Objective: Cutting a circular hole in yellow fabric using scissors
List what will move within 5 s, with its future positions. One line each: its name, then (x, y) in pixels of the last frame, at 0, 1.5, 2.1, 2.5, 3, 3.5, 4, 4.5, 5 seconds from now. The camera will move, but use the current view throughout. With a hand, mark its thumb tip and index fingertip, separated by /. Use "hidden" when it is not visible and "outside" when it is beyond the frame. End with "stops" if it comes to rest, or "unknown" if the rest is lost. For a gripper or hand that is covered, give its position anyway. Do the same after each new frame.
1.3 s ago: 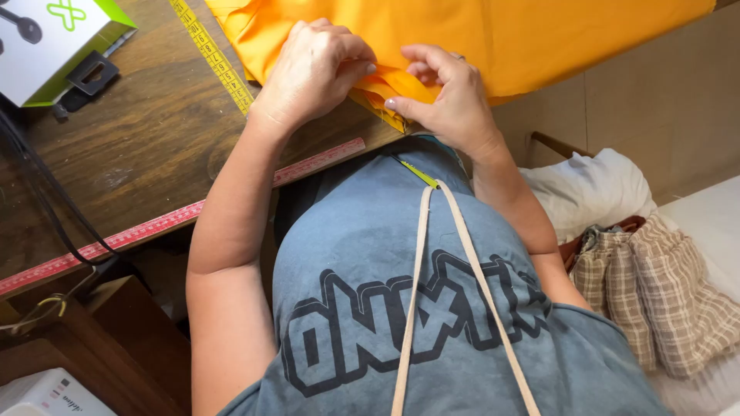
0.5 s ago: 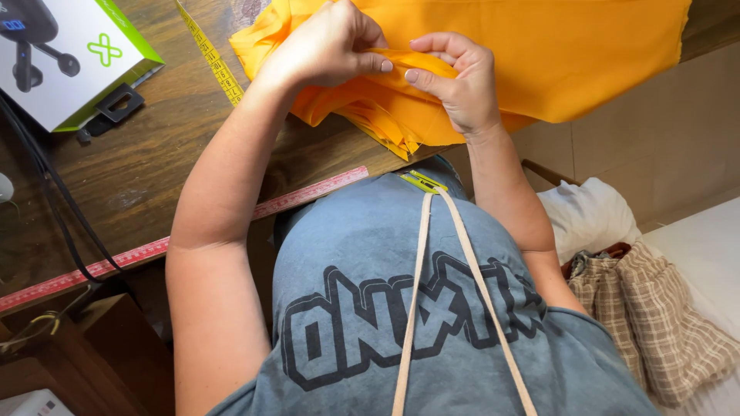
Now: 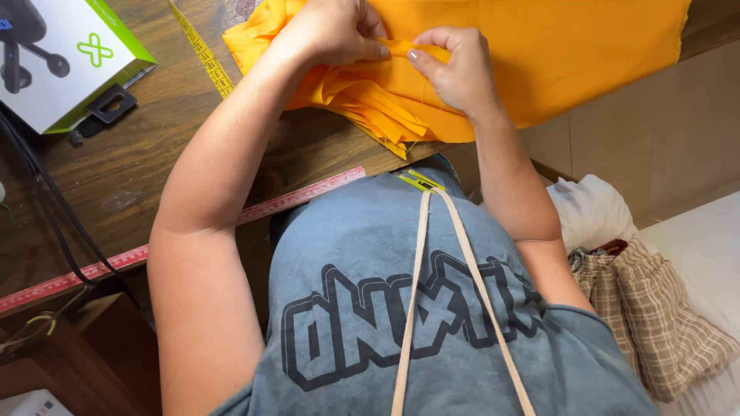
yellow fabric garment: (451, 64) (443, 61) (435, 64) (434, 61) (444, 54) (440, 60) (439, 62) (436, 65) (434, 70)
left hand: (385, 53)/(380, 54) (368, 54)/(373, 52) (358, 57)/(364, 55) (379, 95)/(371, 88) (392, 82)/(399, 49) (398, 63)/(383, 79) (396, 68)/(392, 63) (399, 58)/(390, 58) (399, 52)/(396, 55)
right hand: (410, 52)/(414, 43) (424, 48)/(409, 50) (438, 53)/(418, 57) (421, 57)/(414, 57) (420, 69)/(410, 48) (412, 61)/(415, 53) (419, 60)/(422, 56) (428, 49)/(429, 53) (424, 52)/(421, 56)

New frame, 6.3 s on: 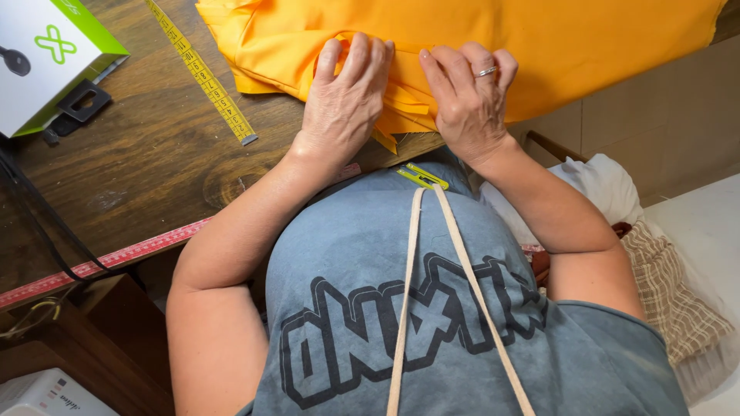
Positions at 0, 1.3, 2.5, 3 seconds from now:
yellow fabric garment: (434, 52) (455, 36) (455, 39) (476, 35)
left hand: (378, 79)/(388, 38) (392, 93)/(423, 58) (390, 91)/(418, 52) (387, 77)/(400, 49)
right hand: (441, 68)/(425, 53) (459, 51)/(451, 54) (446, 70)/(440, 47) (438, 82)/(435, 48)

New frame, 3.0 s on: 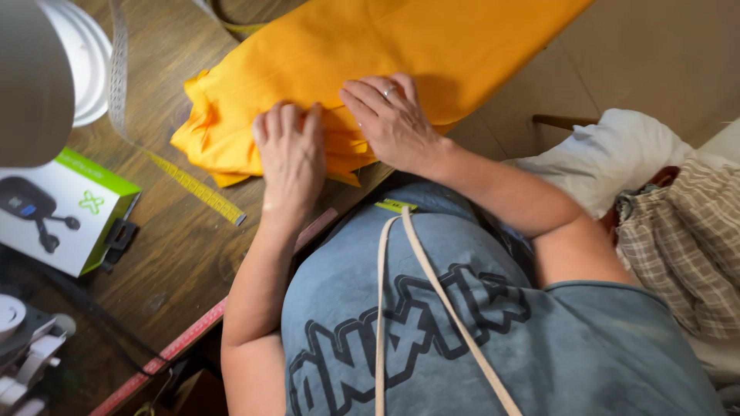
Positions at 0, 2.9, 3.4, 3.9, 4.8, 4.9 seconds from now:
yellow fabric garment: (370, 69) (112, 88) (207, 114) (275, 133) (287, 154) (287, 155)
right hand: (357, 116)/(342, 93) outside unknown

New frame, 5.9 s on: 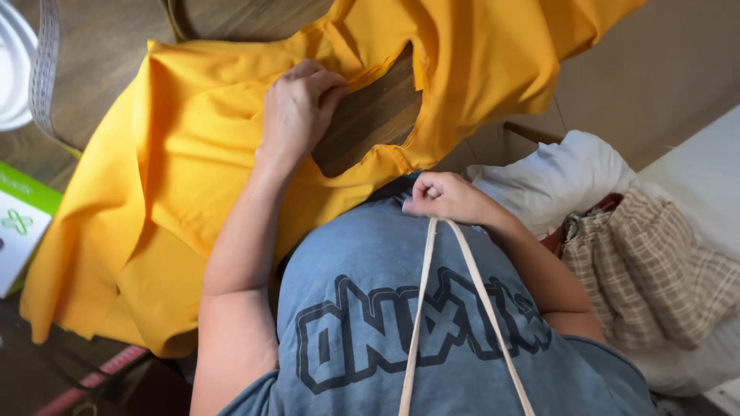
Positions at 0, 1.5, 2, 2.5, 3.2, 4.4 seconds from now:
yellow fabric garment: (283, 156) (358, 128) (364, 141) (357, 123) (333, 139) (357, 135)
metal scissors: hidden hidden hidden hidden (461, 140) (484, 124)
left hand: (344, 90)/(344, 85) (378, 97)/(396, 80) (384, 141)/(388, 101) (384, 146)/(387, 105) (377, 123)/(372, 102) (402, 105)/(406, 105)

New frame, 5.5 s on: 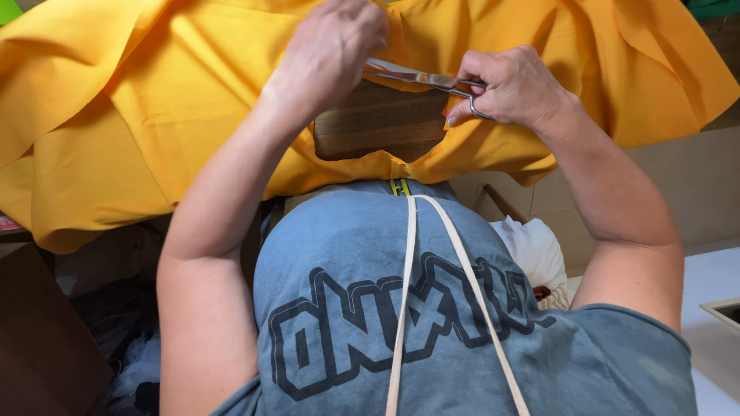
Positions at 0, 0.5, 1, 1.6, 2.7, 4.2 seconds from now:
yellow fabric garment: (324, 98) (306, 93) (293, 99) (291, 97) (292, 94) (285, 92)
left hand: (379, 38)/(374, 40) (357, 55)/(360, 55) (330, 44)/(357, 60) (337, 48)/(364, 63) (352, 56)/(357, 75) (345, 59)/(354, 74)
right hand: (449, 124)/(467, 86) (472, 132)/(480, 93) (450, 130)/(462, 85) (445, 131)/(456, 84) (444, 130)/(453, 79) (443, 116)/(461, 68)

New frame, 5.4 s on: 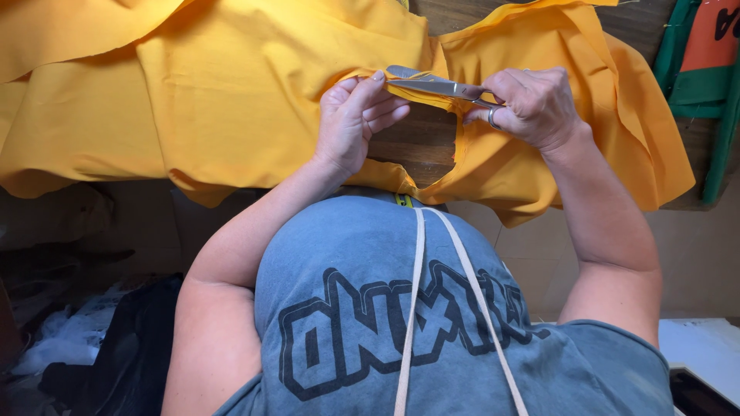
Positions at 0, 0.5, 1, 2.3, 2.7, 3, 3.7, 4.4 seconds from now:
yellow fabric garment: (318, 92) (328, 86) (345, 76) (321, 84) (328, 82) (335, 80) (343, 72) (305, 79)
metal scissors: (456, 89) (469, 82) (472, 78) (451, 68) (451, 65) (458, 67) (522, 3) (525, 7)
left hand: (381, 73)/(388, 83) (364, 120)/(365, 105) (343, 69)/(340, 73) (364, 48)/(390, 44) (379, 46)/(399, 41) (382, 49)/(396, 39) (326, 117)/(249, 70) outside
right hand: (459, 115)/(491, 93) (468, 122)/(486, 87) (466, 122)/(494, 92) (441, 103)/(477, 72) (440, 98)/(478, 69) (450, 95)/(487, 70) (515, 37)/(542, 11) (506, 62)/(534, 31)

